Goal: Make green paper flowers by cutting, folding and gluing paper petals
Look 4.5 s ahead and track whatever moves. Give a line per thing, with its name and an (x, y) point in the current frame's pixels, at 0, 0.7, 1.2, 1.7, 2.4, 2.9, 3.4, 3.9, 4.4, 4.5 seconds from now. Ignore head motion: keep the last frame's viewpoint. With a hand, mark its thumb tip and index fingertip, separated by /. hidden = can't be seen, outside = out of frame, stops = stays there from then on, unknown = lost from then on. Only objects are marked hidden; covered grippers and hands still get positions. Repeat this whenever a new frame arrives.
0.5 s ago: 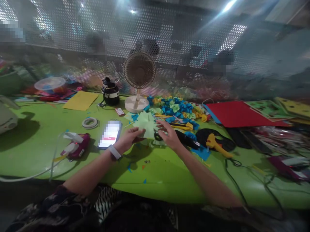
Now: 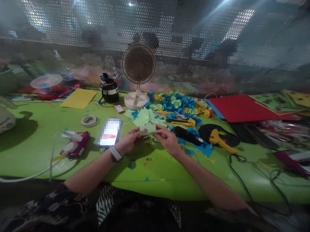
left hand: (147, 131)/(147, 129) (151, 135)/(151, 131) (151, 135)/(151, 133) (151, 135)/(151, 133) (150, 135)/(148, 131) (150, 137)/(149, 130) (147, 133)/(143, 127) (149, 130)/(148, 134) (146, 128)/(143, 132) (147, 129)/(144, 133)
right hand: (154, 135)/(152, 134) (153, 133)/(157, 135) (153, 133)/(157, 135) (154, 132)/(158, 136) (150, 137)/(152, 138) (150, 138)/(152, 139) (151, 138)/(155, 139) (149, 135)/(151, 138) (155, 136)/(151, 130) (154, 139)/(148, 137)

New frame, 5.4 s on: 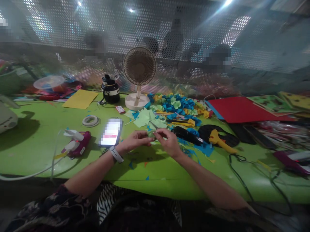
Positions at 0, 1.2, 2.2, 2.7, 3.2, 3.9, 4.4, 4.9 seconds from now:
light green paper flower piece: (152, 135) (153, 136) (151, 135) (152, 135) (152, 134) (145, 131) (144, 134) (145, 135)
left hand: (153, 140)/(155, 139) (153, 138)/(154, 143) (153, 139)/(152, 144) (153, 134)/(149, 138) (152, 133)/(150, 134) (146, 128)/(142, 128) (144, 130)/(143, 127) (144, 129)/(143, 125)
right hand: (154, 133)/(155, 134) (156, 131)/(156, 134) (151, 135)/(158, 141) (152, 136)/(156, 141) (152, 135)/(156, 139) (168, 141)/(164, 138) (165, 140)/(162, 137) (162, 131)/(159, 131)

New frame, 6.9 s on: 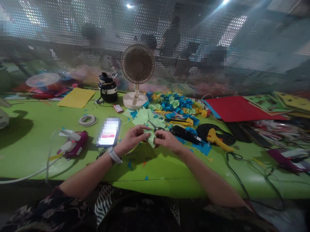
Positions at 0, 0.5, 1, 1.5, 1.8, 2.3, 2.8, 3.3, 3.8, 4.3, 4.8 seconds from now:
light green paper flower piece: (152, 139) (151, 140) (150, 142) (151, 136) (152, 133) stops
left hand: (151, 135)/(151, 130) (153, 145)/(153, 137) (152, 148)/(154, 133) (149, 137)/(153, 127) (150, 137)/(152, 128) (147, 135)/(151, 130) (147, 135)/(151, 129) (147, 135)/(150, 129) (147, 135)/(150, 129) (148, 137)/(152, 130) (150, 135)/(151, 127)
right hand: (151, 141)/(153, 140) (153, 142)/(153, 141) (148, 145)/(156, 148) (155, 137)/(154, 145) (153, 135)/(153, 143) (154, 137)/(154, 140) (153, 138)/(155, 141) (153, 137)/(154, 141) (153, 137)/(154, 140) (154, 135)/(153, 132) (154, 136)/(150, 131)

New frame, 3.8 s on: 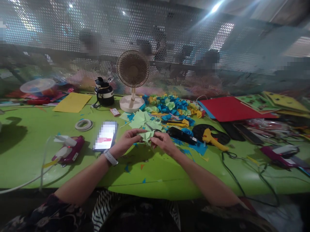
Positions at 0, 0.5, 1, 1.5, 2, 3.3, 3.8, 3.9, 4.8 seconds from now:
right hand: (149, 139)/(151, 142) (150, 138)/(149, 134) (150, 138)/(146, 134) (148, 141)/(143, 136) (144, 145)/(140, 134) (148, 138)/(146, 138) (152, 134)/(150, 133) (152, 134)/(150, 134) (151, 136)/(148, 137)

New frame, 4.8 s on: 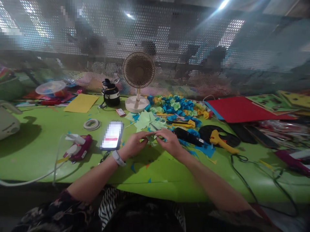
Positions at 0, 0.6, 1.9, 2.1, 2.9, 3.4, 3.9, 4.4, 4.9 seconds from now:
right hand: (156, 137)/(154, 137) (156, 139)/(153, 139) (156, 139)/(155, 139) (157, 138)/(155, 138) (158, 137)/(157, 138) (160, 136)/(158, 134) stops

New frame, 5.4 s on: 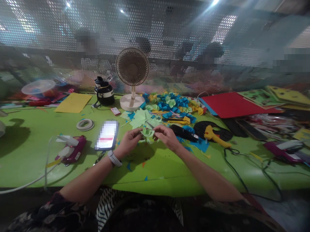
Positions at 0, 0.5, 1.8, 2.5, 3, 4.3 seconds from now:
left hand: (146, 135)/(149, 131) (146, 134)/(149, 131) (146, 133)/(147, 131) (146, 133)/(147, 132) (144, 136)/(149, 133) (145, 142)/(151, 134)
right hand: (154, 134)/(153, 132) (153, 134)/(153, 131) (154, 132)/(152, 129) (154, 133)/(152, 129) (153, 136)/(150, 133) (151, 137)/(146, 133)

